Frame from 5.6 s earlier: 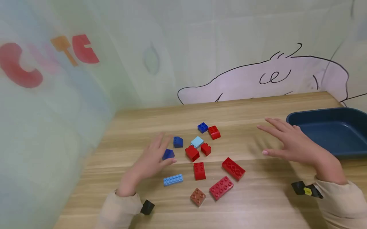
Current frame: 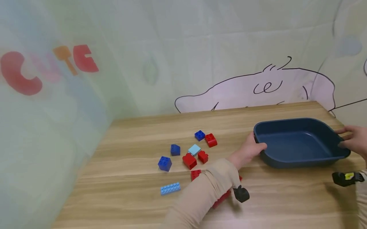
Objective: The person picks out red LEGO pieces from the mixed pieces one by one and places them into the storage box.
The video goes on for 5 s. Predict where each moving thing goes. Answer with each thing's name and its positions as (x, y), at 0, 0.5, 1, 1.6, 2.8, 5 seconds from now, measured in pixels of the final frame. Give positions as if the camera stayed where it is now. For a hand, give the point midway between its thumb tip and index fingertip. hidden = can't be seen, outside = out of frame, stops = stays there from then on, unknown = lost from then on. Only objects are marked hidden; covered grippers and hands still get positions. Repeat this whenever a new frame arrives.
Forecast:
dark blue storage box: hidden (281, 144) (272, 146) (266, 149) stops

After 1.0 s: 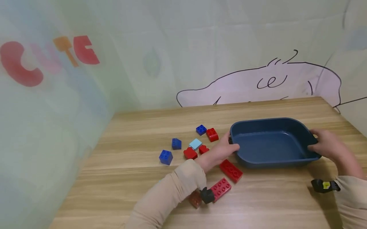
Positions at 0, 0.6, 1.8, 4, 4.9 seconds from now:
dark blue storage box: (274, 142) (267, 145) stops
red square LEGO brick: (190, 153) (190, 153) (190, 153) (191, 153) (198, 140)
left hand: (231, 138) (224, 141) (205, 133) (184, 152) (191, 139)

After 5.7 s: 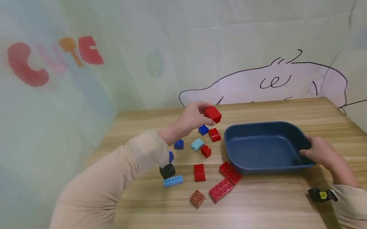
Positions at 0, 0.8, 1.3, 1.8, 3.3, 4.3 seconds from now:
red square LEGO brick: (213, 114) (237, 112) (252, 113) (263, 112) (278, 145) (277, 147)
left hand: (206, 115) (229, 110) (244, 112) (255, 111) (269, 145) (269, 142)

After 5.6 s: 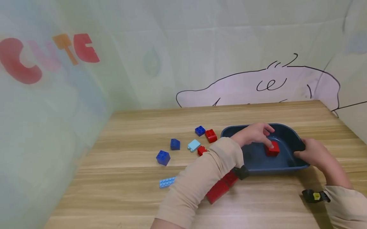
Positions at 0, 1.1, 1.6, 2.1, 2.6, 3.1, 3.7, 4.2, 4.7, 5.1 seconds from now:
left hand: (265, 138) (252, 129) (236, 121) (215, 120) (207, 125) (205, 130) (206, 134) (206, 136) (206, 136) (206, 132)

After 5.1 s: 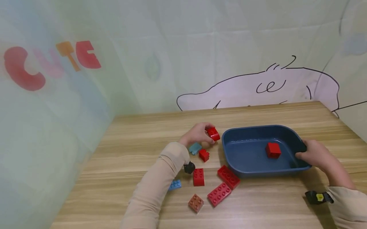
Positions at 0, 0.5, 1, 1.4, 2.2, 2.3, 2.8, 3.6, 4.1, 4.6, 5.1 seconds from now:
red curved LEGO brick: (213, 134) (214, 132) (214, 131) (216, 130) (219, 126) (220, 126) (224, 127) (234, 127) (244, 128) (250, 131) (256, 133)
left hand: (207, 134) (208, 132) (209, 131) (210, 130) (213, 126) (214, 127) (218, 127) (228, 127) (237, 129) (243, 131) (249, 133)

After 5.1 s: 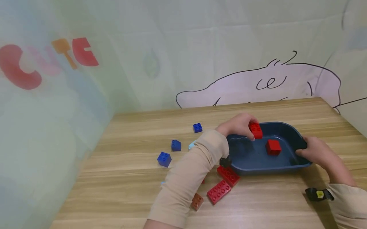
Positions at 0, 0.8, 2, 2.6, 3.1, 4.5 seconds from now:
red curved LEGO brick: (256, 131) (262, 134) (261, 146) (261, 148) stops
left hand: (249, 131) (255, 135) (253, 144) (252, 146) (254, 146) (256, 142)

